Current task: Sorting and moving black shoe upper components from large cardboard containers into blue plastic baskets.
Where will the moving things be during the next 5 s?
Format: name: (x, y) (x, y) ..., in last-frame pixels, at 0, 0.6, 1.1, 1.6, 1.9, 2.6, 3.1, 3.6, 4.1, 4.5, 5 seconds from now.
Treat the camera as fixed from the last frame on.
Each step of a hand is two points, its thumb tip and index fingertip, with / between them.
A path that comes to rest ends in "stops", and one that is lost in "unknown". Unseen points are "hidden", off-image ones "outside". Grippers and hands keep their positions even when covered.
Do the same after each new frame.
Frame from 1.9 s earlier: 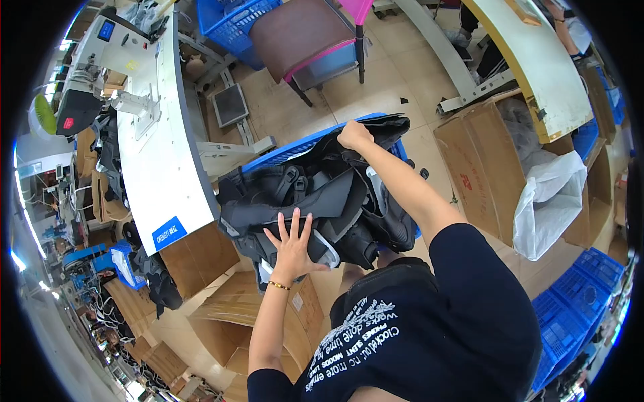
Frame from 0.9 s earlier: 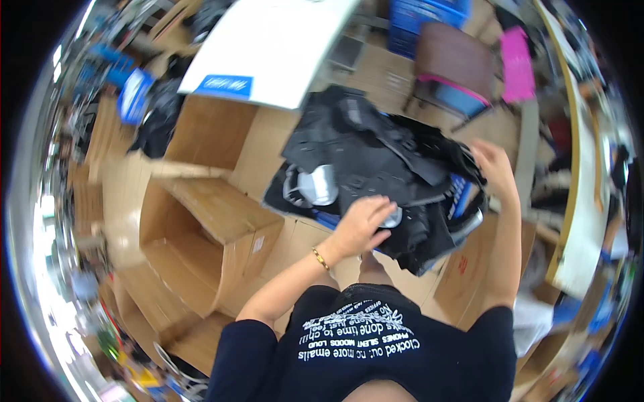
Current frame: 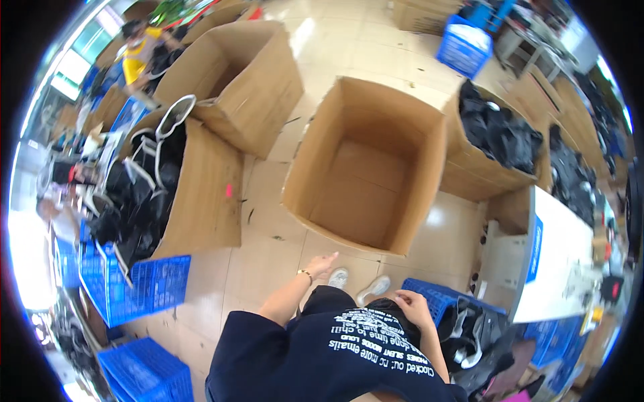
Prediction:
empty cardboard box: (364, 166) (355, 154) (362, 109) (366, 74) (372, 62) (368, 67) (368, 67) (368, 67) (368, 67) (368, 67) (383, 63)
rounded cardboard box of shoe uppers: (493, 141) (493, 141) (493, 141) (484, 140) (483, 137) (484, 139) (458, 173) (437, 214) (446, 237) stops
left hand: (338, 257)/(332, 261) (346, 221)/(345, 220) (347, 136)/(348, 137) (355, 84)/(356, 88) (376, 96)/(371, 100) (433, 126)/(425, 127) (410, 125)/(410, 136) (386, 165)/(392, 164) (416, 186)/(419, 180) (378, 93)/(364, 107) (357, 83)/(358, 86)
right hand: (398, 299)/(399, 293) (462, 223)/(460, 222) (460, 203)/(458, 204) (441, 156)/(448, 150) (448, 151)/(450, 149) (454, 167)/(452, 168) (424, 226)/(424, 228) (368, 265)/(369, 266) (376, 278)/(376, 278) (367, 263)/(374, 266) (414, 152)/(412, 157)

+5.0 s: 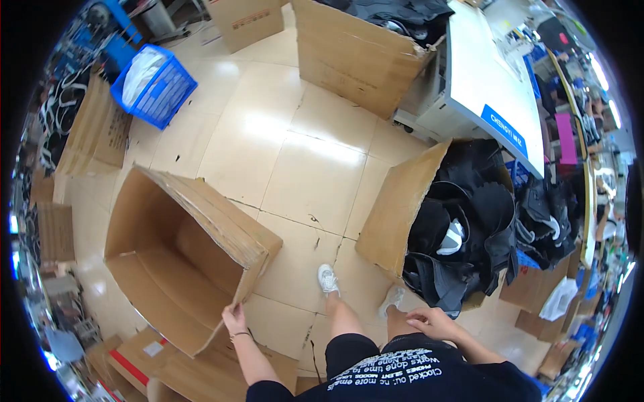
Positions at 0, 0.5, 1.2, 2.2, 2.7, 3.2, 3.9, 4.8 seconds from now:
empty cardboard box: (186, 251) (215, 222) (344, 120) (379, 134) stops
black boot upper: (488, 231) (488, 231) (488, 231) (488, 231) (492, 228) (503, 233) (534, 356) (536, 337)
black boot upper: hidden hidden hidden hidden hidden (522, 187) (503, 180) (590, 253)
left hand: (228, 302)/(232, 300) (260, 255)/(263, 255) (328, 220)/(328, 219) (444, 336)/(447, 329) (502, 260)/(486, 263) (515, 254)/(506, 254) (529, 389)/(533, 383) (538, 360)/(533, 348)
right hand: (412, 322)/(410, 316) (427, 320)/(423, 313) (466, 323)/(464, 316) (439, 370)/(435, 372) (488, 346)/(484, 346) (518, 301)/(515, 300) (486, 202)/(484, 186) (589, 225)/(579, 221)

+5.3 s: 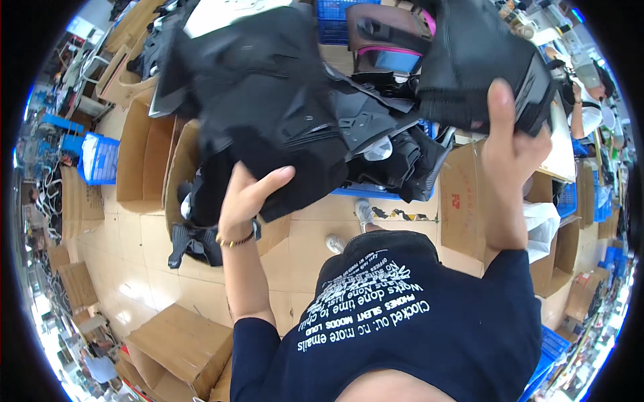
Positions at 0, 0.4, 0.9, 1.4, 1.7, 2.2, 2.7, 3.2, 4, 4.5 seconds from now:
blue plastic basket of shoe uppers: (387, 151) (387, 151) (387, 151) (356, 145) (354, 131) stops
black boot upper: (262, 111) (346, 104) (354, 108) (340, 123) (349, 97) (345, 92) stops
black boot upper: (483, 65) (452, 105) (432, 114) (408, 118) (393, 123) hidden hidden hidden hidden hidden
black boot upper with straps: (199, 246) (199, 246) (199, 246) (199, 246) (199, 246) (211, 242) (181, 247) (149, 154) (289, 120) (311, 128)
black boot upper: (217, 191) (217, 191) (217, 191) (217, 191) (217, 191) (217, 191) (200, 186) (365, 48) (403, 106) (390, 96)
left hand: (293, 169)/(289, 147) (361, 146)/(345, 137) (366, 119)/(359, 73) (355, 134)/(338, 103) (352, 115)/(331, 82) (180, 249)/(172, 271) (148, 270)/(156, 268) (87, 219)/(81, 205) (304, 94)/(295, 77) (333, 110)/(314, 90)
right hand: (497, 87)/(493, 77) (405, 161)/(410, 149) (397, 129)/(407, 96) (384, 130)/(393, 103) (404, 100)/(409, 87) (234, 188)/(244, 185) (211, 200)/(222, 198) (403, 53)/(415, 66) (396, 116)/(413, 122) (373, 109)/(386, 84)

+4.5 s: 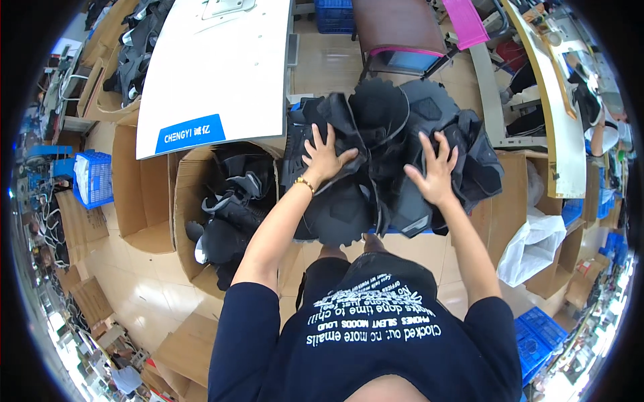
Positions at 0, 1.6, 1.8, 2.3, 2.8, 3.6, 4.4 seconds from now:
black boot upper with white lining: (216, 246) (219, 256) (213, 252) (95, 235) (224, 77) (208, 76) (208, 76)
black boot upper: hidden (208, 219) (177, 224) (524, 204) (441, 187) (374, 229) hidden
left hand: (357, 155)/(331, 126) (216, 252)/(205, 252) (206, 254)/(205, 255) (87, 288)/(90, 284) (175, 107)/(170, 104) (258, 298)/(257, 293) (425, 314)/(423, 312)
right hand: (409, 170)/(424, 137) (229, 219)/(233, 208) (208, 223)/(217, 210) (524, 355)/(578, 295) (361, 227)/(381, 230) (303, 277)/(297, 264) (342, 352)/(331, 348)

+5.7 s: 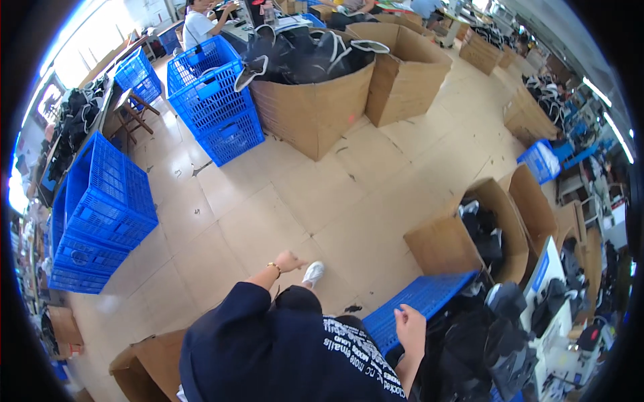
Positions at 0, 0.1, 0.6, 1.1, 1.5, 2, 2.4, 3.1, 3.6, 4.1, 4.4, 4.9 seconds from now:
left hand: (304, 269)/(300, 271) (311, 278)/(307, 280) (331, 267)/(334, 266) (341, 185)/(338, 186) (348, 186)/(345, 191) (390, 161)/(386, 166) (378, 145)/(375, 148) (405, 111)/(400, 118) (441, 120)/(435, 122) (484, 123)/(479, 123) (508, 120)/(505, 119) (534, 148)/(531, 148)
right hand: (398, 312)/(403, 307) (405, 326)/(412, 322) (421, 294)/(427, 290) (445, 218)/(448, 219) (463, 202)/(465, 206) (463, 191)/(463, 195) (461, 160)/(461, 159) (471, 181)/(475, 177) (497, 186)/(495, 190) (509, 185)/(507, 188) (520, 177)/(517, 179) (541, 205)/(538, 213)

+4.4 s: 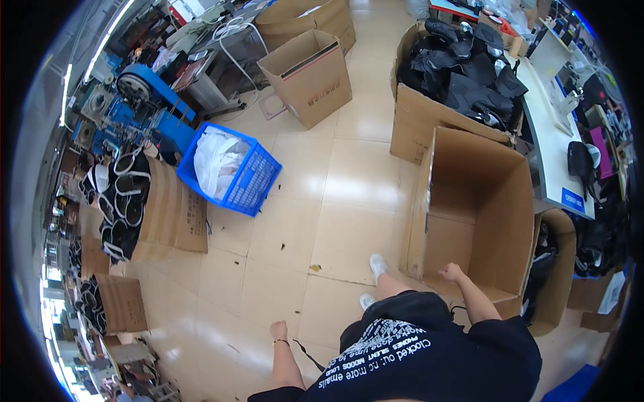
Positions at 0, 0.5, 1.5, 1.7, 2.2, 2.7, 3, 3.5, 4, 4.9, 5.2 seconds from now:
black boot upper with white lining: hidden hidden hidden hidden hidden hidden (453, 41) (453, 41) (453, 41) (446, 35) (435, 24)
bunch of black boot uppers: hidden hidden hidden hidden hidden hidden hidden (443, 57) (443, 57) (457, 44) (445, 55)
left hand: (289, 322)/(287, 325) (301, 246)/(301, 249) (290, 98)/(292, 101) (302, 104)/(303, 109) (337, 63)/(338, 67) (355, 43)/(355, 46) (369, 43)/(368, 47) (415, 45)/(407, 52) (403, 49)/(398, 51) (439, 25)/(445, 25) (430, 18)/(436, 18)
right hand: (439, 272)/(443, 274) (420, 186)/(432, 188) (396, 119)/(395, 122) (397, 91)/(399, 95) (413, 53)/(420, 55) (427, 70)/(428, 74) (383, 61)/(384, 67) (371, 91)/(369, 95) (433, 70)/(438, 82) (467, 43)/(460, 47) (441, 47)/(440, 50)

